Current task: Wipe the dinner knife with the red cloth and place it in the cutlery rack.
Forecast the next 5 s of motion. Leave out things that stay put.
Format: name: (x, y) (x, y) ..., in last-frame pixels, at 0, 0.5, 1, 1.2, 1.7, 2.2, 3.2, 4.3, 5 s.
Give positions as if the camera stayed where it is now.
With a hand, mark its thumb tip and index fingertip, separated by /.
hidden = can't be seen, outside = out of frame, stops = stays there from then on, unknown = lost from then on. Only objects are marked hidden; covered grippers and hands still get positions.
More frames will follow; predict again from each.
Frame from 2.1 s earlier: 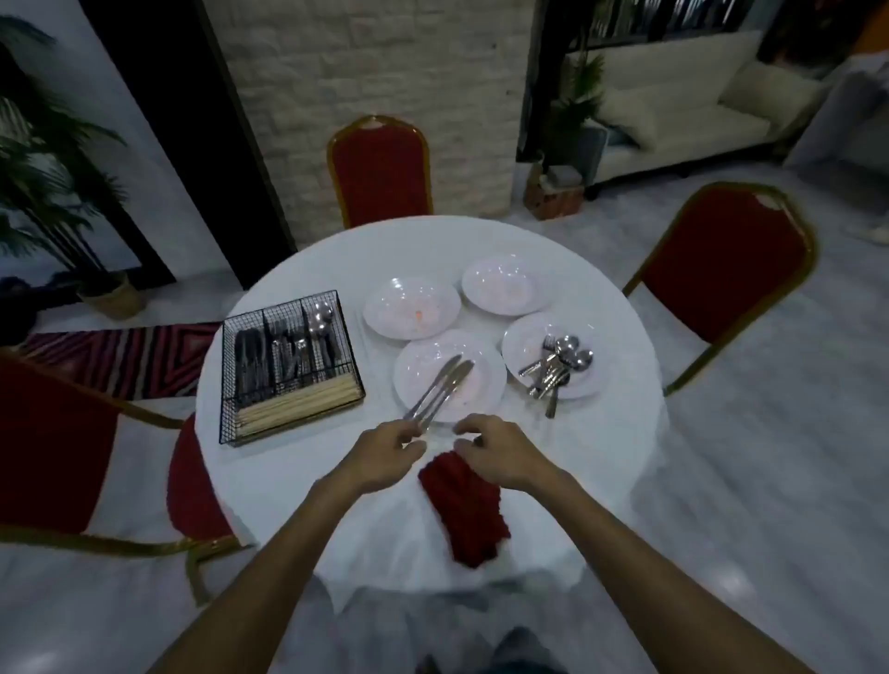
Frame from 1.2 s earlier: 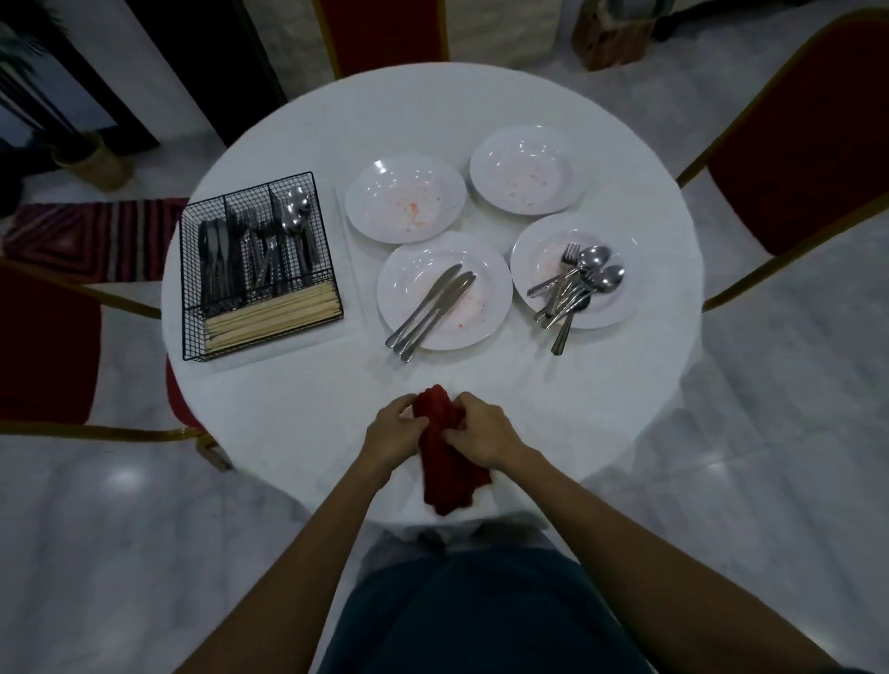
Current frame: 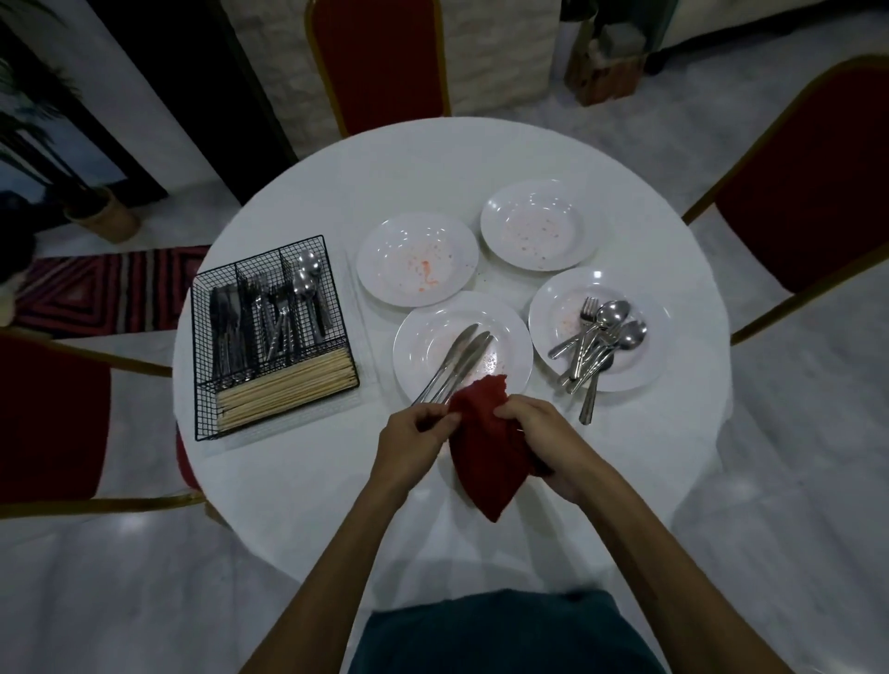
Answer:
red cloth: (488, 445) (475, 434) (508, 421) (529, 420) (540, 424) (518, 359) (529, 347) (450, 495) (344, 423)
silver dinner knife: (446, 366) (446, 366) (446, 366) (446, 366) (435, 364) (485, 339) (518, 374) (382, 363) (331, 347)
left hand: (455, 414)/(456, 416) (434, 397)/(440, 406) (468, 382)/(475, 394) (429, 375)/(431, 380) (429, 385)/(424, 398) (487, 376)/(500, 404) (504, 402)/(511, 436) (361, 349)/(367, 359) (343, 359)/(358, 364)
right hand: (493, 409)/(493, 422) (478, 434)/(471, 423) (503, 405)/(497, 390) (528, 382)/(518, 376) (566, 384)/(545, 390) (551, 347)/(494, 355) (564, 319)/(545, 310) (437, 421)/(419, 441) (342, 371)/(323, 374)

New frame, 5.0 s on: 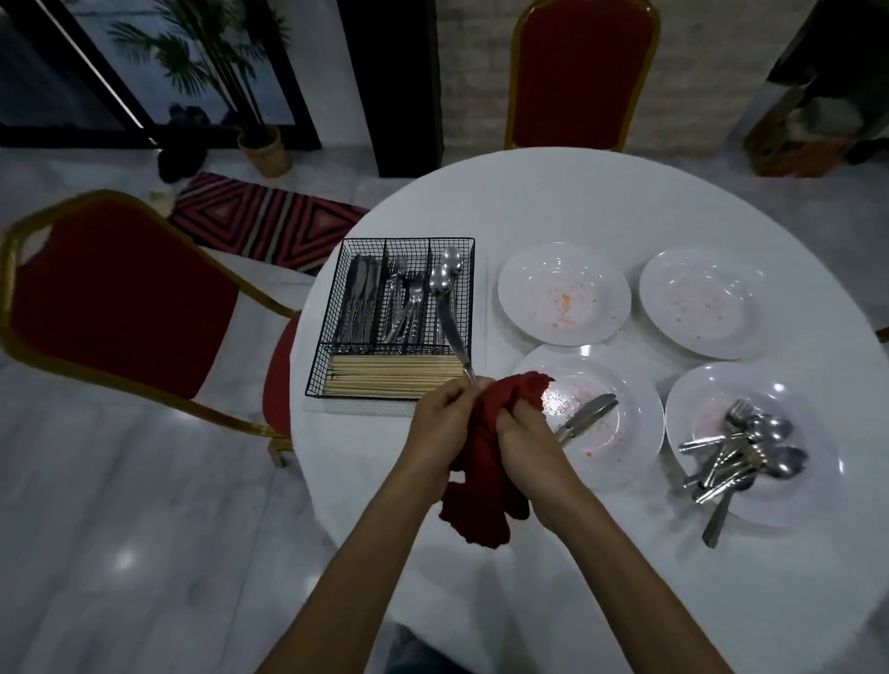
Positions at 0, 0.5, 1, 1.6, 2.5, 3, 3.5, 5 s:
red cloth: (488, 459) (472, 419) (504, 442) (592, 519) (619, 498) (641, 441) (629, 441) (496, 546)
silver dinner knife: (463, 357) (353, 306) (371, 287) hidden hidden hidden hidden hidden
silver dinner knife: (578, 418) (578, 418) (578, 418) (566, 428) (614, 407) (647, 478) (647, 430) (455, 388)
left hand: (488, 383)/(500, 393) (354, 314)/(360, 322) (367, 303)/(372, 316) (543, 456)/(539, 444) (592, 465)/(601, 490) (637, 535)/(640, 573) (635, 508)/(638, 551) (463, 383)/(472, 402)
right hand: (488, 398)/(468, 392) (476, 377)/(456, 383) (515, 398)/(495, 406) (610, 479)/(585, 474) (640, 446)/(610, 448) (683, 413)/(664, 416) (658, 427)/(634, 430) (491, 460)/(475, 471)

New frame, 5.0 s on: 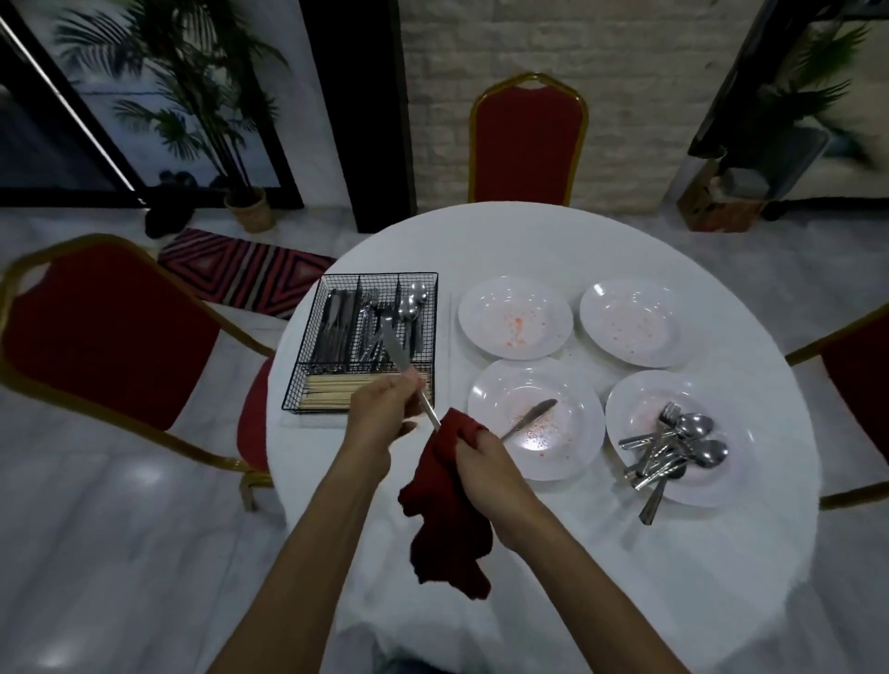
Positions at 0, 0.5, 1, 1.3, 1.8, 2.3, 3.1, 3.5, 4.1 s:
red cloth: (447, 506) (401, 459) (400, 418) (406, 411) (426, 407) (537, 466) (587, 475) (600, 435) (545, 468)
silver dinner knife: (415, 385) (376, 359) (324, 315) (330, 307) hidden hidden hidden hidden hidden
silver dinner knife: (522, 422) (522, 422) (522, 422) (522, 422) (522, 422) (526, 418) (600, 410) (587, 444) (554, 402)
left hand: (420, 374)/(428, 389) (390, 366)/(389, 368) (344, 342)/(349, 350) (335, 327)/(337, 337) (373, 353)/(380, 349) (492, 455)/(473, 451) (574, 453)/(578, 482) (557, 476)/(551, 505) (534, 452)/(537, 483)
right hand: (442, 432)/(429, 444) (403, 410)/(389, 419) (400, 377)/(389, 386) (410, 376)/(398, 385) (433, 366)/(419, 383) (584, 442)/(556, 444) (594, 436)/(572, 437) (620, 409)/(610, 401) (557, 436)/(520, 431)

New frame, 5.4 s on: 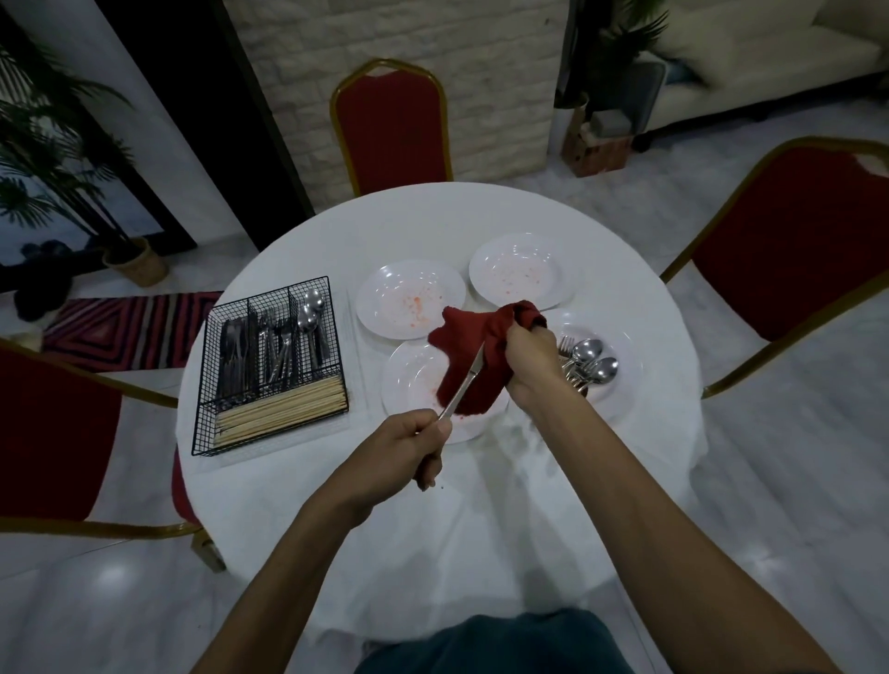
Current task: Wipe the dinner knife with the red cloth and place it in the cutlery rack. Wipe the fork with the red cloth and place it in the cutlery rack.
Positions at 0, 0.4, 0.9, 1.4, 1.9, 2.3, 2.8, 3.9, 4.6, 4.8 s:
red cloth: (479, 353) (448, 369) (476, 328) (450, 395) (426, 493) (407, 461) (329, 454) (376, 454) (507, 468) (552, 473)
silver dinner knife: (467, 381) (464, 331) (464, 352) (441, 333) (373, 379) (344, 384) (236, 364) hidden hidden hidden
left hand: (445, 420)/(432, 454) (452, 392)/(444, 430) (455, 392)/(446, 423) (397, 374)/(415, 399) (383, 384)/(395, 387) (360, 386)/(372, 389) (258, 383)/(275, 383) (309, 398)/(318, 389) (447, 414)/(437, 409) (508, 406)/(513, 416)
right hand: (499, 316)/(494, 322) (451, 339)/(443, 343) (478, 307)/(474, 309) (444, 358)/(441, 367) (402, 418)/(386, 421) (390, 410)/(377, 423) (312, 408)/(304, 414) (377, 415)/(368, 424) (511, 427)/(499, 424) (565, 433)/(549, 436)

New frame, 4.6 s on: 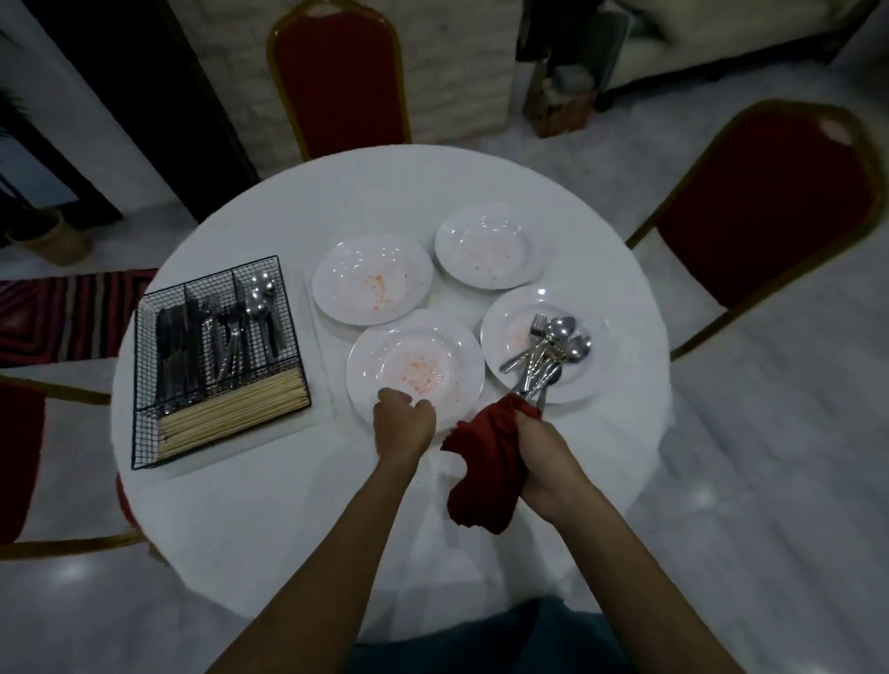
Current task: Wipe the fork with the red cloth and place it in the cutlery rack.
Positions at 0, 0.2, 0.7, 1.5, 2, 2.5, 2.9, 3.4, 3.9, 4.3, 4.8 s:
red cloth: (488, 464) (534, 466) (584, 475) (570, 460) (509, 414) (508, 406) (529, 406) (528, 399) (414, 442) (378, 500) (307, 458)
silver fork: (533, 345) (533, 345) (545, 345) (556, 392) (519, 381) (507, 396) (501, 370) (504, 405) (444, 390) (317, 395) (250, 397)
left hand: (420, 406)/(409, 401) (484, 395)/(490, 405) (534, 362)/(524, 376) (536, 397)/(543, 405) (495, 393)/(485, 406) (491, 400)/(483, 430) (467, 396)/(465, 427) (464, 419)/(451, 459) (388, 353)/(393, 386) (297, 362)/(308, 381) (246, 378)/(263, 391)
right hand: (491, 421)/(478, 417) (547, 425)/(530, 428) (607, 433)/(582, 440) (608, 413)/(572, 419) (520, 375)/(497, 382) (506, 377)/(502, 375) (544, 367)/(530, 368) (544, 364)/(535, 362) (436, 373)/(423, 382) (353, 426)/(345, 439) (296, 417)/(275, 426)

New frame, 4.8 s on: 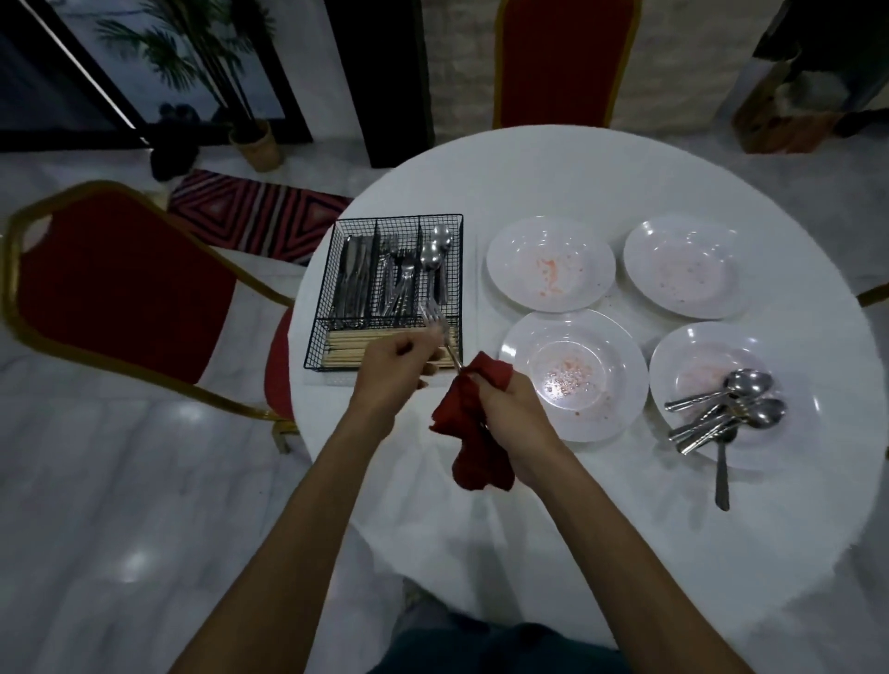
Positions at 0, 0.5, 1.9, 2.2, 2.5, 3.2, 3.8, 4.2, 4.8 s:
red cloth: (474, 424) (466, 418) (759, 558) (759, 568) (749, 568) (693, 459) (673, 436) (670, 420) (680, 438)
silver fork: (450, 350) (393, 294) hidden hidden hidden hidden hidden hidden hidden
silver fork: (720, 422) (720, 422) (720, 422) (717, 417) (712, 429) (694, 456) (669, 443) (671, 366) (705, 370)
left hand: (441, 329)/(448, 346) (395, 288)/(400, 293) (690, 425)/(694, 427) (685, 439)/(674, 430) (692, 458)/(681, 452) (696, 470)/(696, 494) (657, 460)/(646, 481) (652, 433)/(662, 424) (682, 437)/(694, 433)
right hand: (473, 381)/(455, 383) (454, 371)/(450, 376) (800, 507)/(769, 506) (801, 524)/(774, 519) (801, 525)/(774, 518) (728, 433)/(726, 434) (718, 401)/(712, 388) (648, 405)/(640, 388) (694, 415)/(693, 391)

